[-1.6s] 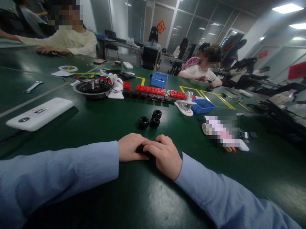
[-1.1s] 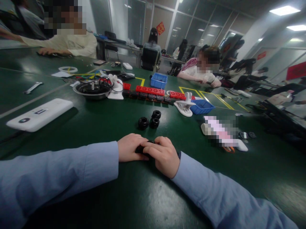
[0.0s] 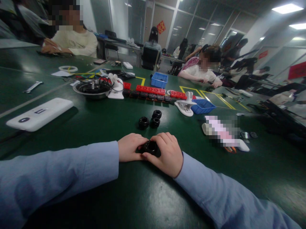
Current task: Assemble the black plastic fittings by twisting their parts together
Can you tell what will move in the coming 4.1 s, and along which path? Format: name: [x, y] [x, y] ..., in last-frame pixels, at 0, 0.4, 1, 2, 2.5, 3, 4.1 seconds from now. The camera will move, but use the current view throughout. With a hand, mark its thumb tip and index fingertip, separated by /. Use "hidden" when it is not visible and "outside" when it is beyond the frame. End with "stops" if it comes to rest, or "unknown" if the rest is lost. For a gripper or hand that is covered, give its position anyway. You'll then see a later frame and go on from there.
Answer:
right hand: [143, 153]/[151, 142] [148, 153]/[147, 143] [155, 153]/[143, 148] [159, 146]/[149, 138] [144, 153]/[148, 143] [149, 154]/[144, 144] [148, 151]/[143, 158]

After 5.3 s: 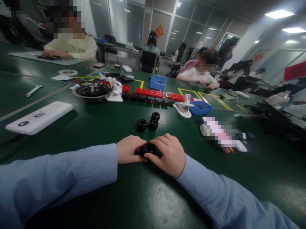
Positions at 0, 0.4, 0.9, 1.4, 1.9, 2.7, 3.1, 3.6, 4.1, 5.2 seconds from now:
right hand: [145, 154]/[151, 145] [145, 154]/[151, 147] [147, 154]/[149, 147] [150, 157]/[143, 147] [149, 153]/[143, 158] [150, 158]/[141, 156] [142, 156]/[148, 144] [145, 155]/[146, 144] [148, 157]/[143, 145] [150, 153]/[142, 153]

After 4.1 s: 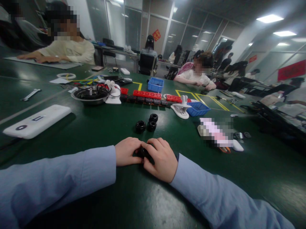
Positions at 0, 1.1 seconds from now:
right hand: [146, 158]/[141, 147] [148, 154]/[141, 154]

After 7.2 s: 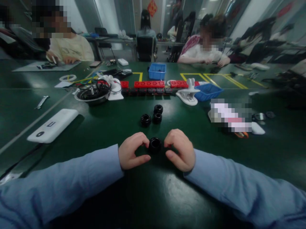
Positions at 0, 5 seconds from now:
left hand: [151, 156]/[147, 149] [154, 155]/[148, 125]
right hand: [165, 152]/[165, 151] [162, 133]/[161, 120]

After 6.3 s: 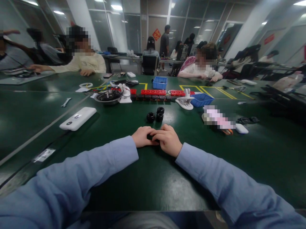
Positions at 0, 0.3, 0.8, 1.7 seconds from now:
right hand: [157, 137]/[152, 141] [156, 139]/[154, 147] [162, 136]/[157, 137] [154, 136]/[156, 131]

